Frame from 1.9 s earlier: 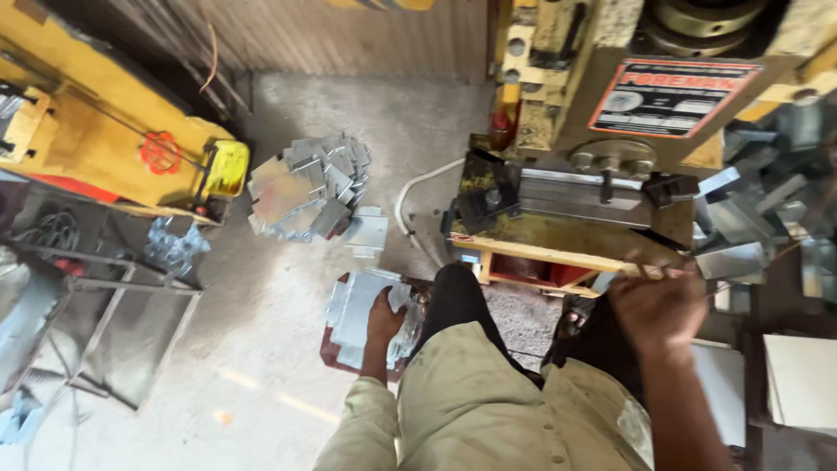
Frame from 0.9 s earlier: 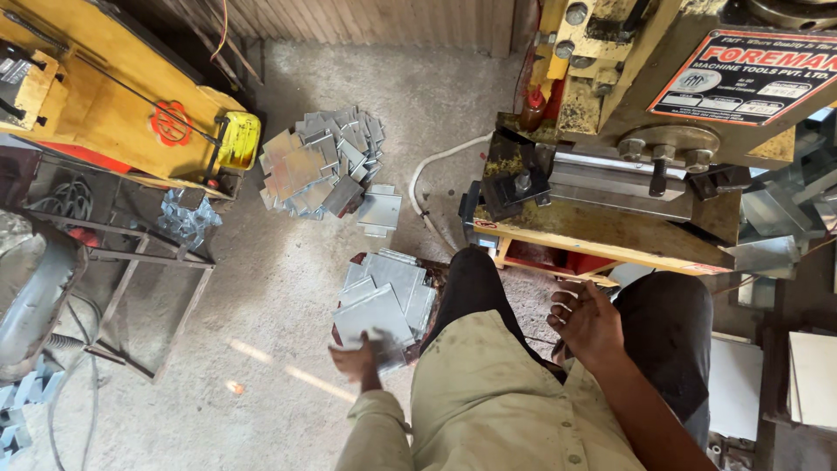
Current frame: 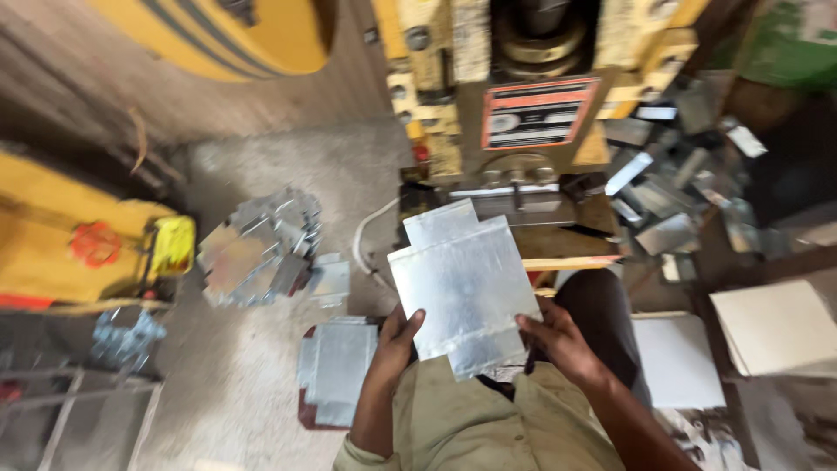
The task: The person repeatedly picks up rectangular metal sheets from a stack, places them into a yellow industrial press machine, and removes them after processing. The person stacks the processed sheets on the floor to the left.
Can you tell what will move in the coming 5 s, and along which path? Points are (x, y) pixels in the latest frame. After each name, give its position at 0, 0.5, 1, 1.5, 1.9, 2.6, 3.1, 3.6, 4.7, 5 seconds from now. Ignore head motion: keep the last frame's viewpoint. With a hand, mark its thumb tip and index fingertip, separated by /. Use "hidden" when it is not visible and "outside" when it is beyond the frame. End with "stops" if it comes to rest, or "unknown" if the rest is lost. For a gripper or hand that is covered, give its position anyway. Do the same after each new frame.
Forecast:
notched galvanized metal sheet: (464, 290) (512, 247) (512, 235) (503, 225) (496, 237) (504, 236) (503, 233) (504, 230) (500, 225) (499, 217)
left hand: (420, 313)/(419, 296) (464, 282)/(464, 282) (450, 259)/(464, 259) (429, 249)/(468, 247) (489, 279)/(475, 253) (454, 274)/(449, 260) (440, 258)/(459, 268) (441, 252)/(491, 267) (474, 285)/(478, 273) (484, 284)/(491, 280)
right hand: (522, 316)/(511, 295) (551, 280)/(547, 272) (573, 255)/(563, 238) (564, 214)/(548, 215) (541, 340)/(519, 330) (564, 268)/(559, 251) (578, 246)/(548, 245) (569, 223)/(550, 235) (514, 260)/(503, 268) (515, 263)/(506, 264)

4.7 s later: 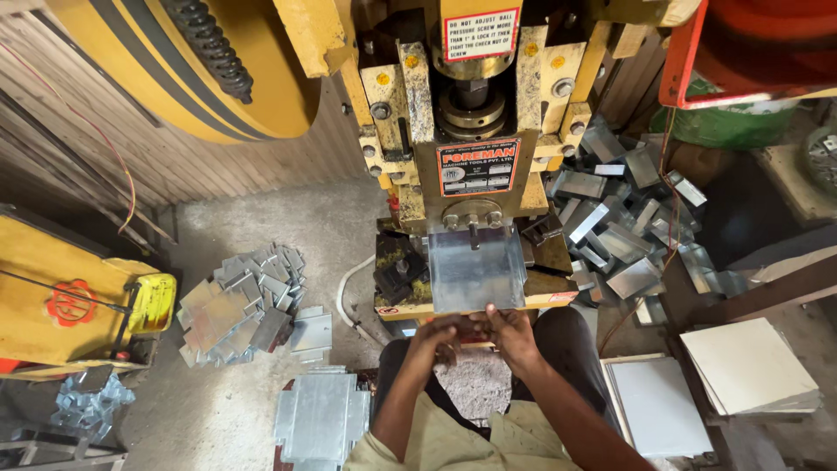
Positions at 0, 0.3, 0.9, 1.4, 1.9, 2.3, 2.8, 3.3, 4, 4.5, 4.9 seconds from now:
notched galvanized metal sheet: (476, 272) (475, 265) (495, 310) (484, 270) (476, 260) (476, 261) (495, 312) (641, 172) hidden hidden hidden
notched galvanized metal sheet: (320, 417) (320, 417) (320, 417) (320, 417) (320, 417) (320, 417) (320, 417) (320, 417) (313, 444) (322, 435) (321, 432)
left hand: (452, 330)/(457, 318) (461, 329)/(469, 325) (449, 306)/(460, 312) (461, 315)/(433, 284) (443, 290)/(430, 269) (447, 290)/(420, 270) (467, 358)/(450, 326) (437, 387)/(436, 369) (376, 434)/(362, 397) (328, 459)/outside (319, 449)/(323, 464)
right hand: (490, 306)/(481, 314) (491, 308)/(483, 309) (568, 280)/(523, 278) (523, 295)/(534, 276) (498, 289)/(522, 261) (496, 284)/(530, 251) (552, 314)/(539, 311) (678, 243)/(645, 238) (490, 367)/(472, 372) (508, 361)/(493, 364) (502, 365)/(488, 368)

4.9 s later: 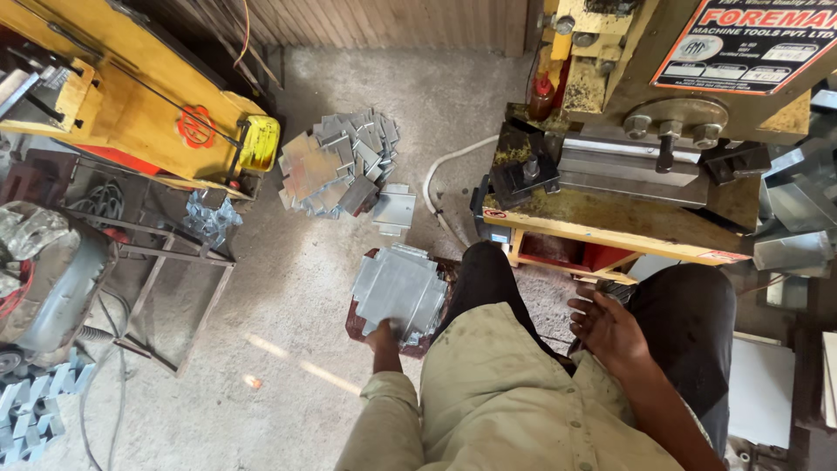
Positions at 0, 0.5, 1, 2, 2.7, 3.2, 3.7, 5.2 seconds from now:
notched galvanized metal sheet: (398, 293) (410, 236) (616, 232) (666, 198) (720, 204) (667, 210) (673, 192) (673, 193)
left hand: (387, 305)/(386, 318) (395, 263)/(389, 259) (521, 238)/(522, 217) (545, 207)/(562, 220) (571, 249)/(590, 228) (559, 224)/(561, 230) (551, 224)/(553, 211) (580, 246)/(569, 218)
right hand: (600, 296)/(582, 294) (586, 305)/(572, 300) (640, 298)/(630, 278) (698, 246)/(683, 231) (704, 243)/(685, 227) (722, 261)/(719, 249) (722, 239)/(674, 226) (615, 250)/(603, 253)

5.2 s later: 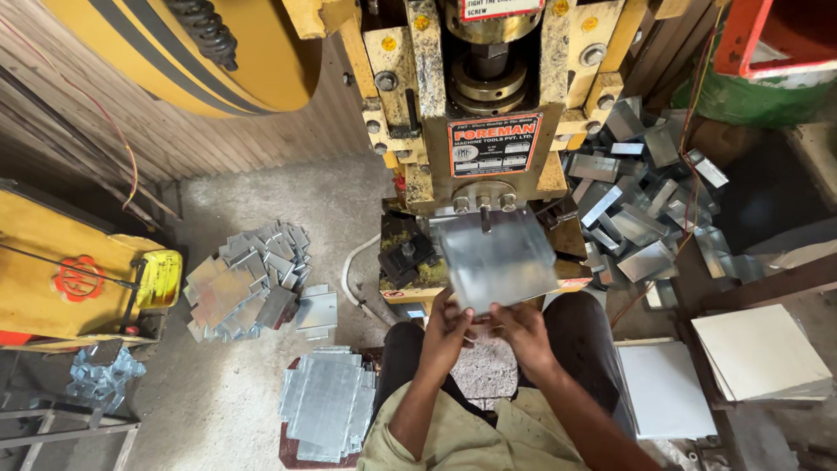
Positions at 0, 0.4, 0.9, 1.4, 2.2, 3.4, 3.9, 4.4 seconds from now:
notched galvanized metal sheet: (494, 259) (481, 260) (481, 258) (478, 259) (481, 293) (482, 241) (480, 238) (486, 235)
left hand: (468, 313)/(454, 291) (446, 307)/(438, 292) (446, 300)/(438, 280) (483, 350)/(489, 340) (463, 320)/(472, 334) (447, 288)/(431, 270) (443, 277)/(434, 266) (459, 270)/(434, 264)
right hand: (498, 307)/(492, 312) (497, 308)/(488, 308) (498, 298)/(493, 302) (496, 300)/(495, 303) (565, 281)/(518, 278) (497, 276)/(529, 246) (500, 272)/(529, 238) (505, 263)/(542, 234)

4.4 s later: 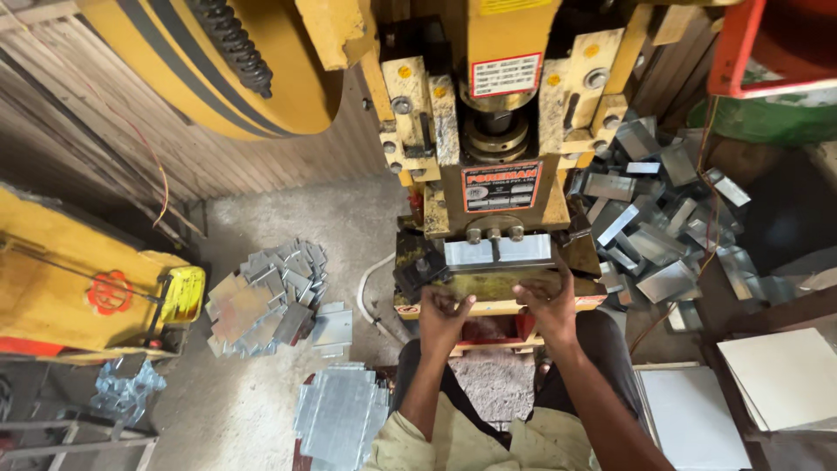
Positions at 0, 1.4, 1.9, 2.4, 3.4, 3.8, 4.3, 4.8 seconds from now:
notched galvanized metal sheet: (340, 413) (338, 441) (333, 447) (337, 450) (484, 341) (502, 310) (491, 305) (498, 278)
left hand: (471, 297)/(447, 290) (370, 419)/(348, 399) (389, 454)/(377, 417) outside (433, 353)/(436, 342) (455, 356)/(458, 349) (440, 332)/(448, 323) (416, 318)/(449, 313)
right hand: (516, 291)/(553, 264) (629, 335)/(599, 338) (487, 394)/(467, 400) (508, 388)/(491, 392) (551, 379)/(537, 360) (559, 354)/(557, 327) (549, 336)/(551, 309) (572, 294)/(553, 288)

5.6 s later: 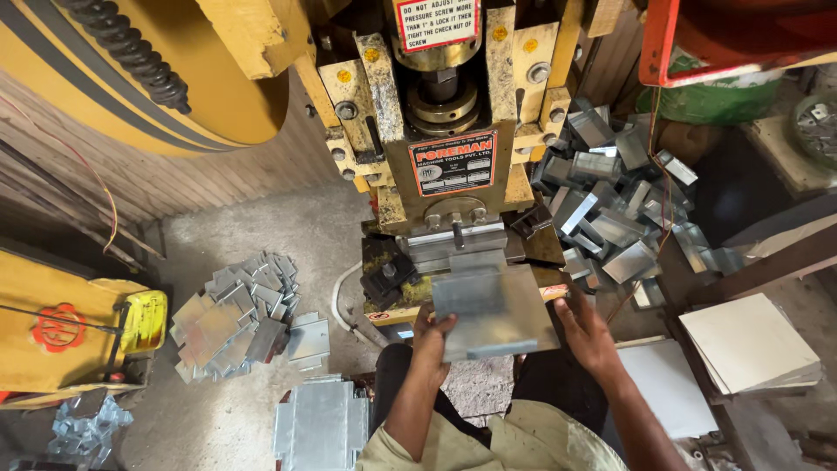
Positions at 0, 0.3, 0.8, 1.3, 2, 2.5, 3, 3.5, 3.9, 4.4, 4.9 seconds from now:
notched galvanized metal sheet: (492, 310) (479, 297) (473, 273) (470, 272) (491, 269) (469, 271) (467, 268) (464, 260) (508, 314) (460, 255) (464, 249)
left hand: (456, 316)/(444, 299) (443, 306)/(433, 291) (426, 313)/(428, 299) (411, 304)/(432, 306) (447, 316)/(456, 302) (442, 313)/(433, 299) (457, 334)/(473, 336) (472, 275)/(489, 295) (449, 311)/(473, 319) (431, 294)/(412, 269) (434, 288)/(418, 265)
right hand: (559, 302)/(565, 278) (538, 323)/(526, 307) (537, 301)/(525, 290) (546, 280)/(516, 281) (503, 310)/(493, 306) (479, 310)/(469, 322) (479, 306)/(471, 313) (535, 300)/(506, 308) (566, 281)/(543, 275) (491, 285)/(509, 258) (496, 278)/(513, 250)

